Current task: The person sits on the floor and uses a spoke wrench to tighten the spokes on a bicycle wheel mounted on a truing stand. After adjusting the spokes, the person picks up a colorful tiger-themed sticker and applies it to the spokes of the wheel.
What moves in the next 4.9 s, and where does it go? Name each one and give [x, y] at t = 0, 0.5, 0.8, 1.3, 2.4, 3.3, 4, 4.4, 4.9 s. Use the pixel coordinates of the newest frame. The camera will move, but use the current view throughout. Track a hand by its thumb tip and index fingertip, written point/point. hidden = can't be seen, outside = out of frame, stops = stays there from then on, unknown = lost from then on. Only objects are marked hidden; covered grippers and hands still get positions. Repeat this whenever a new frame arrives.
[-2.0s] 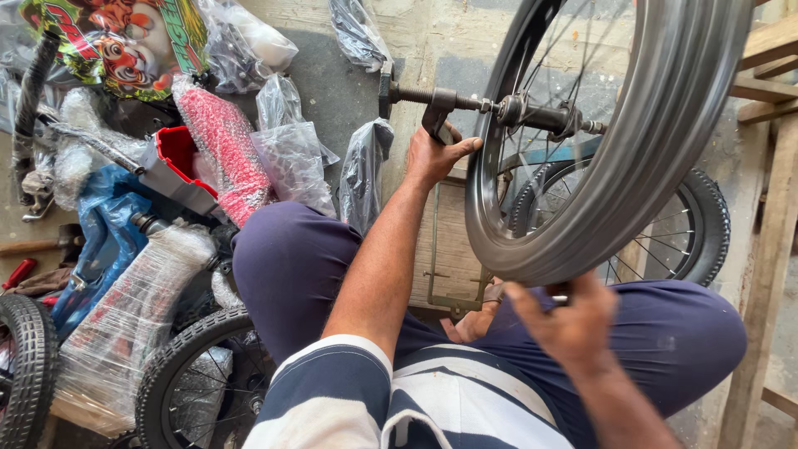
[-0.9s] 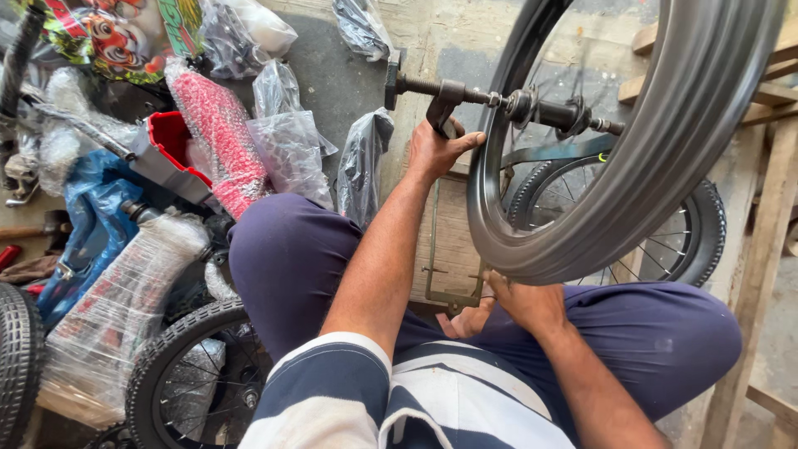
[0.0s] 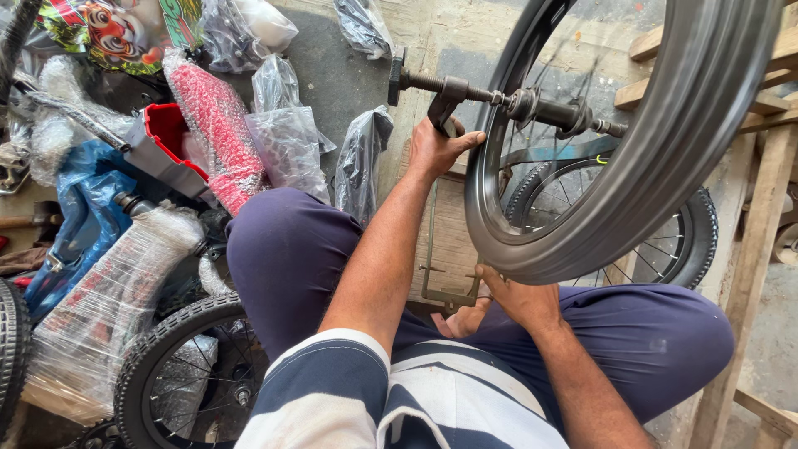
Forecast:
black bicycle wheel with knobby tire: [596, 125] [597, 124] [596, 125] [600, 126] [603, 124] [599, 116] [603, 112] [603, 110] [596, 110]
left hand: [485, 138]/[460, 140] [486, 138]/[460, 139] [487, 137]/[461, 139] [488, 137]/[463, 140] [483, 131]/[443, 118] [483, 176]/[475, 181] stops
right hand: [479, 270]/[488, 264] [478, 271]/[492, 268] [477, 272]/[491, 265] [523, 243]/[511, 237] [620, 198]/[622, 187] [521, 182]/[524, 165] [504, 185]/[512, 166] [516, 182]/[520, 158] [507, 185]/[509, 161]

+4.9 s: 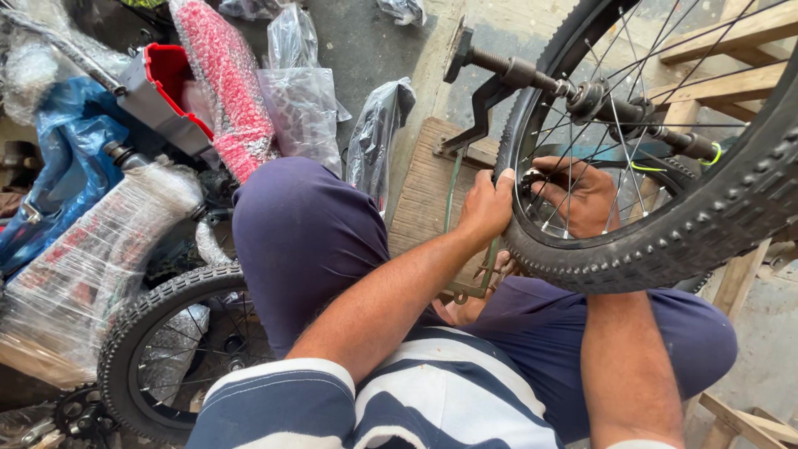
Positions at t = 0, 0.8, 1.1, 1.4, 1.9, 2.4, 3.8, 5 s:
round metal spoke wrench: [534, 180] [540, 177] [534, 181] [534, 177] [537, 177] [532, 175] [540, 193] [554, 189]
left hand: [508, 173]/[495, 177] [507, 170]/[492, 174] [507, 169]/[493, 175] [507, 170]/[494, 176] [506, 170]/[492, 175] [506, 168]/[492, 173] [512, 160]/[491, 159] [510, 161]/[490, 163]
right hand: [536, 189]/[541, 164] [545, 177]/[549, 161] [530, 178]/[544, 168] [532, 182]/[537, 158] [526, 182]/[547, 165] [530, 183]/[538, 161] [534, 202]/[544, 179] [565, 178]/[569, 168]

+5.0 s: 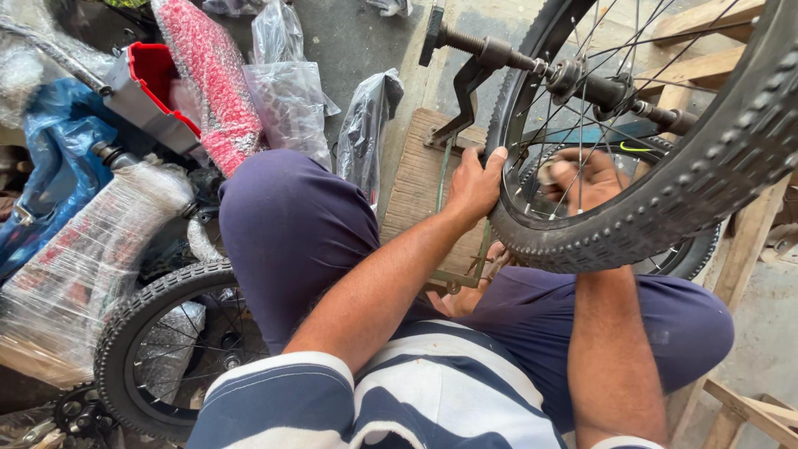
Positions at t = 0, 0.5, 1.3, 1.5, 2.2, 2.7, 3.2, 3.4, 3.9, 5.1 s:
black bicycle wheel with knobby tire: [620, 102] [611, 102] [613, 100] [616, 98] [613, 99] [613, 101] [629, 117] [637, 114] [630, 116] [619, 111]
round metal spoke wrench: [547, 175] [532, 150] [518, 145] [530, 140] [522, 142] [554, 146] hidden hidden hidden hidden
left hand: [502, 148]/[483, 151] [492, 152]/[471, 151] [495, 154]/[476, 154] [496, 153]/[475, 153] [494, 151]/[474, 150] [487, 132]/[443, 111] [495, 123]/[471, 122] [496, 123]/[471, 122] [497, 123]/[470, 120] [492, 120]/[465, 118]
right hand: [558, 162]/[562, 152] [532, 150]/[537, 136] [521, 152]/[527, 133] [530, 146]/[537, 129] [512, 150]/[529, 136] [568, 137]/[571, 127] [652, 215]/[656, 206] [733, 233]/[688, 219] [510, 267]/[524, 249] [520, 237]/[521, 211]

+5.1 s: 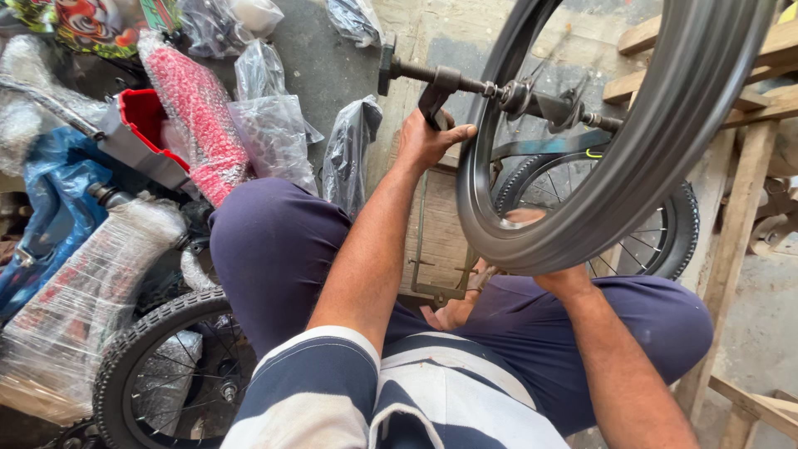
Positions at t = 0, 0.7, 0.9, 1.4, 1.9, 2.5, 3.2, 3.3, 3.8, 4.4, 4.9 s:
black bicycle wheel with knobby tire: [589, 120] [589, 122] [588, 122] [588, 121] [587, 121] [590, 122] [587, 121] [586, 121] [588, 120] [593, 105] [581, 101]
round metal spoke wrench: hidden hidden hidden hidden hidden [511, 226] [503, 215] [505, 219] [514, 214] [523, 208] [502, 165]
left hand: [474, 133]/[449, 133] [475, 135]/[448, 135] [474, 135]/[448, 135] [475, 134]/[449, 133] [475, 134]/[448, 134] [476, 135]/[449, 136] [476, 134]/[451, 136] [476, 134]/[451, 136] [477, 133]/[451, 136] [476, 176]/[439, 175] [475, 172]/[462, 170]
right hand: [506, 244]/[505, 219] [493, 261]/[504, 218] [487, 264]/[499, 220] [487, 262]/[497, 222] [494, 252]/[505, 217] [488, 263]/[499, 221] [479, 256]/[503, 199] [475, 258]/[498, 201] [496, 281]/[505, 249] [522, 194]/[519, 183] [510, 165]/[504, 152]

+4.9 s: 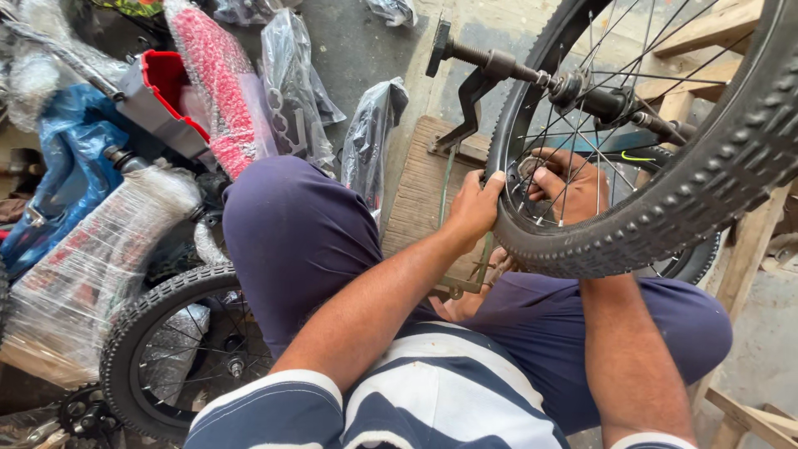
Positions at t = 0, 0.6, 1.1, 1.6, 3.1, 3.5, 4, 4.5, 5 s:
round metal spoke wrench: [530, 170] [524, 176] [524, 177] [520, 175] [527, 167] [521, 168] [557, 167] [523, 174] [521, 172]
left hand: [501, 174]/[486, 171] [499, 173]/[484, 171] [498, 172]/[485, 171] [497, 171]/[483, 169] [496, 172]/[483, 177] [495, 171]/[481, 177] [494, 171]/[479, 186] [492, 171]/[479, 176] [492, 169]/[480, 174]
right hand: [539, 170]/[533, 156] [526, 185]/[531, 157] [524, 176]/[536, 166] [524, 179]/[528, 160] [528, 175]/[534, 155] [516, 175]/[528, 156] [559, 160]/[564, 146] [524, 167]/[533, 158] [512, 173]/[531, 160]

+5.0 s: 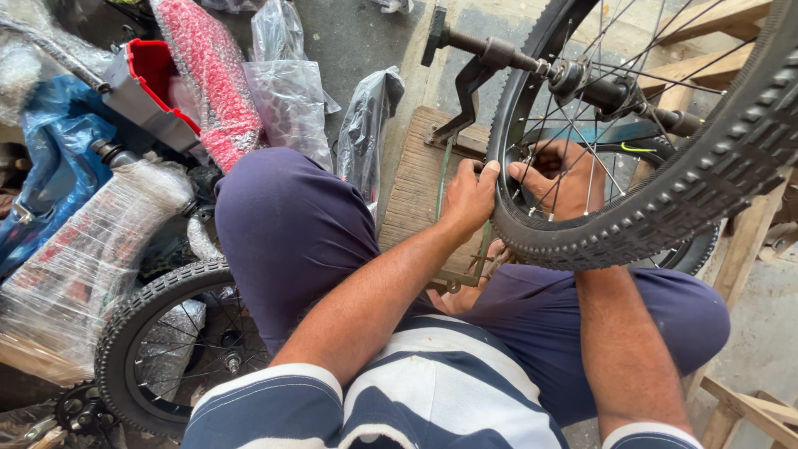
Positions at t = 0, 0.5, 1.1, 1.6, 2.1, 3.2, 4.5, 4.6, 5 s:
black bicycle wheel with knobby tire: [617, 102] [629, 113] [637, 130] [639, 129] [642, 126] [623, 124] stops
round metal spoke wrench: [524, 167] [535, 167] [623, 177] [758, 194] hidden hidden hidden hidden hidden
left hand: [493, 164]/[482, 169] [495, 147]/[458, 132] [500, 131]/[476, 129] stops
right hand: [514, 168]/[534, 155] [545, 166]/[553, 158] [671, 201]/[671, 191] [729, 173]/[740, 151] [621, 224]/[641, 202] [564, 214]/[567, 184] [534, 255]/[544, 226] stops

